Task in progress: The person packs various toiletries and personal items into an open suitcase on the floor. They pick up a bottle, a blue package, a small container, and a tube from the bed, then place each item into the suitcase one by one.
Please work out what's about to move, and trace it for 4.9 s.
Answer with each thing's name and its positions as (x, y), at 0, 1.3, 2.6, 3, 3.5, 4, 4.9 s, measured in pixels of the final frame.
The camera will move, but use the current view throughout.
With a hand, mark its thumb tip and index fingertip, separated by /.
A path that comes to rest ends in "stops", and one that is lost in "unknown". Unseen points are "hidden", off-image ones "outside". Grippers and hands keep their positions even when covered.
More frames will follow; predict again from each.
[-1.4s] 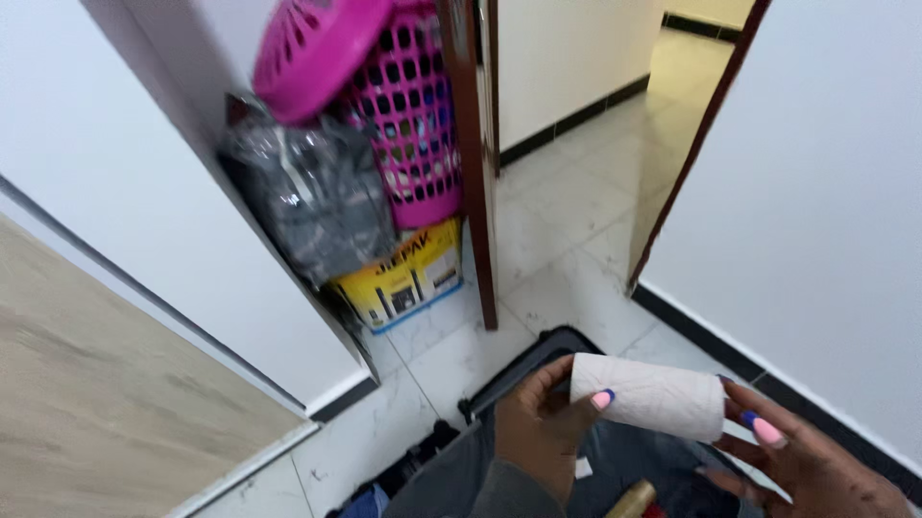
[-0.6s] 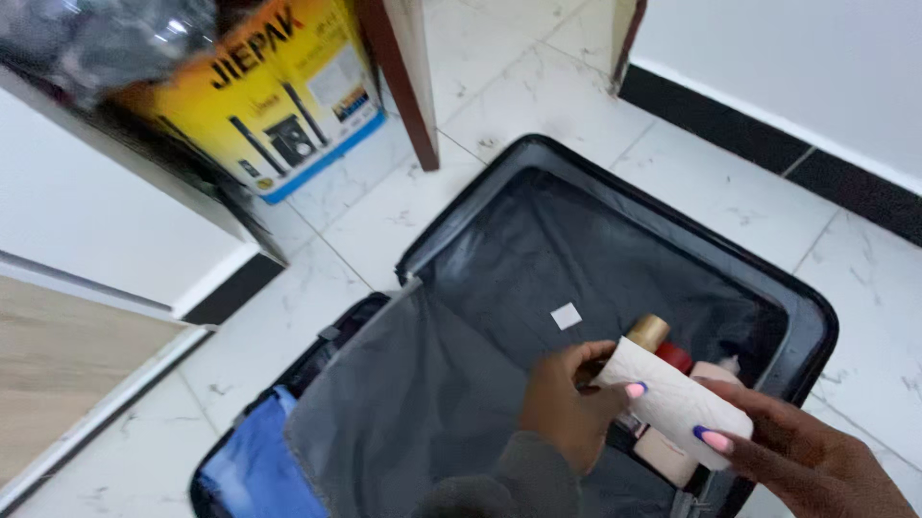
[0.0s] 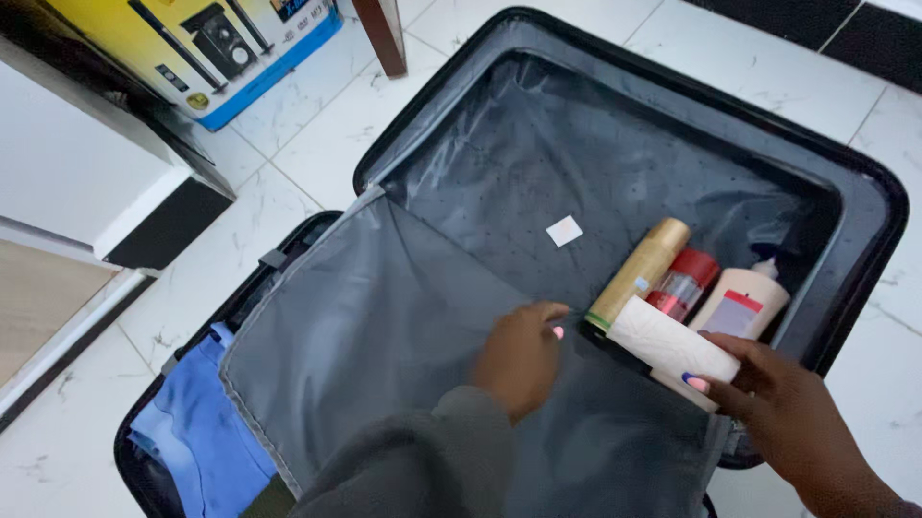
white toilet paper roll: (673, 353) (622, 347) hidden hidden hidden hidden hidden
left hand: (543, 334)/(560, 318) (623, 364)/(593, 318) unknown
right hand: (694, 374)/(712, 351) (628, 359)/(610, 328) unknown

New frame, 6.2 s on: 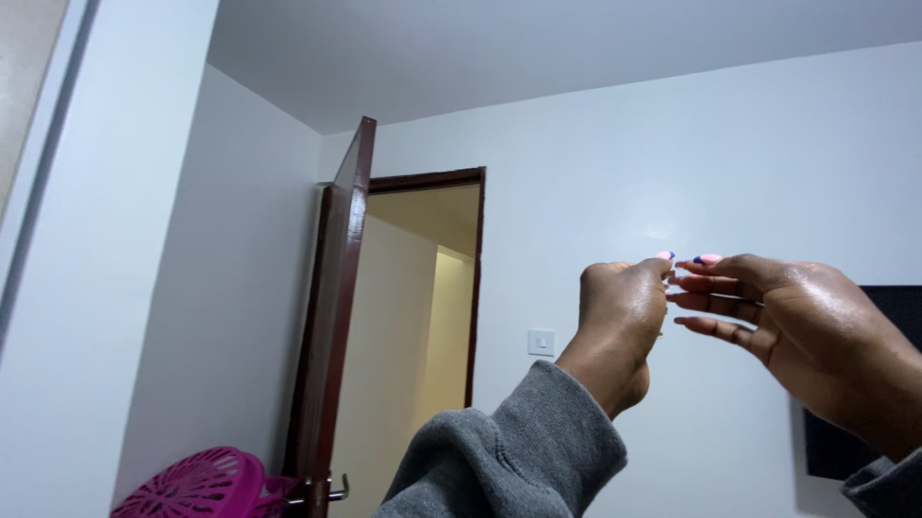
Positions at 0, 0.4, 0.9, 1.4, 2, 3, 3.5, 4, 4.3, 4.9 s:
left hand: (659, 264)/(669, 284) (738, 282)/(764, 307) (772, 327)/(806, 350) (855, 350)/(886, 388) (852, 306)/(878, 338) outside unknown
right hand: (735, 263)/(707, 277) (802, 287)/(760, 309) (886, 337)/(823, 349) outside outside outside unknown

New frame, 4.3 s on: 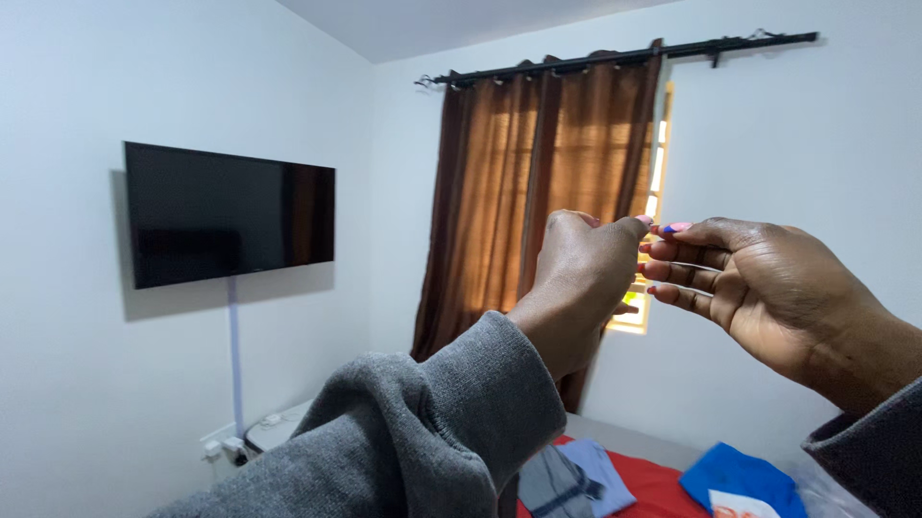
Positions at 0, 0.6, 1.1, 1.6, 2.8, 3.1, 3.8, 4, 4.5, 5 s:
left hand: (641, 226)/(611, 237) (798, 245)/(766, 267) (823, 270)/(814, 295) (812, 322)/(808, 342) outside outside outside outside outside outside
right hand: (692, 227)/(658, 240) (849, 257)/(812, 271) (872, 291)/(843, 307) (856, 337)/(827, 350) outside outside outside outside outside outside

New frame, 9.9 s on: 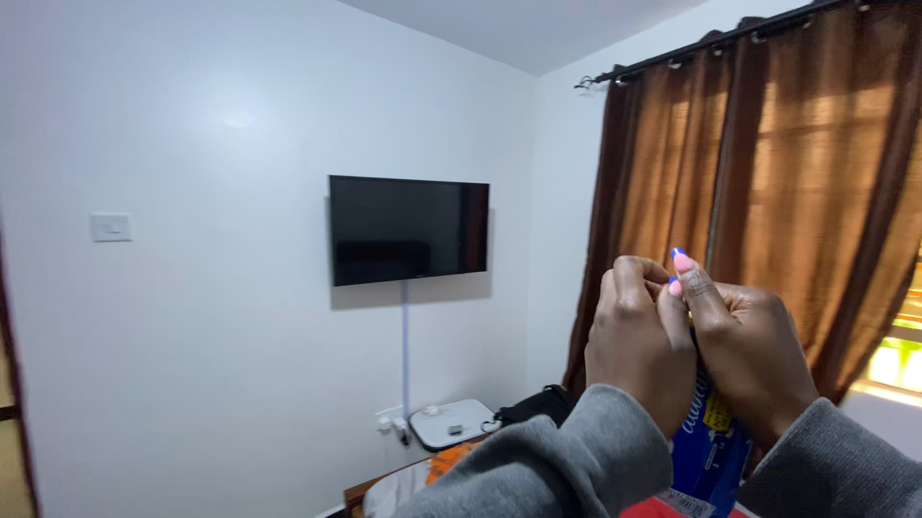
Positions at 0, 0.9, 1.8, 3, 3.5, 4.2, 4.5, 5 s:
blue Always sanitary pad package: (703, 426) (546, 360) (364, 337) (278, 337) (226, 352) (96, 373) (26, 419) outside
left hand: (674, 282)/(659, 287) (534, 262)/(522, 275) (344, 241)/(346, 255) (255, 263)/(244, 281) (170, 291)/(180, 294) (181, 389)/(86, 317) (99, 424)/outside (20, 454)/outside
right hand: (688, 267)/(662, 318) (542, 232)/(537, 260) (352, 218)/(359, 263) (261, 238)/(261, 284) (176, 260)/(187, 288) (100, 289)/(119, 330) (32, 322)/(50, 368) outside

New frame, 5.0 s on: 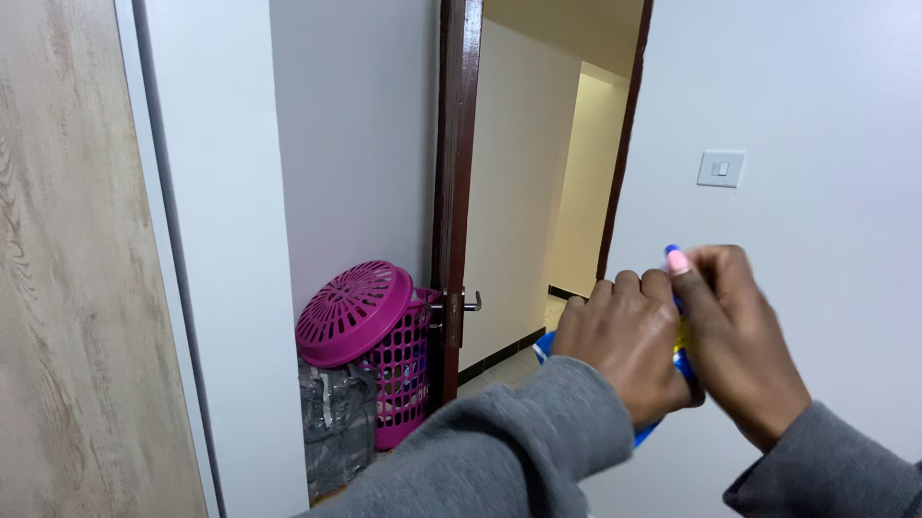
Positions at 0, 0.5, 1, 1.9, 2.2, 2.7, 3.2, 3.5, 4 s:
blue Always sanitary pad package: (634, 367) (644, 347) (654, 368) (644, 492) outside outside outside outside outside
left hand: (685, 395)/(642, 303) (670, 410)/(656, 322) (674, 382)/(681, 342) (642, 498)/(621, 457) outside/(598, 513) outside outside outside outside
right hand: (683, 263)/(679, 281) (677, 316)/(663, 326) (674, 358)/(658, 376) outside/(646, 502) outside outside outside outside outside

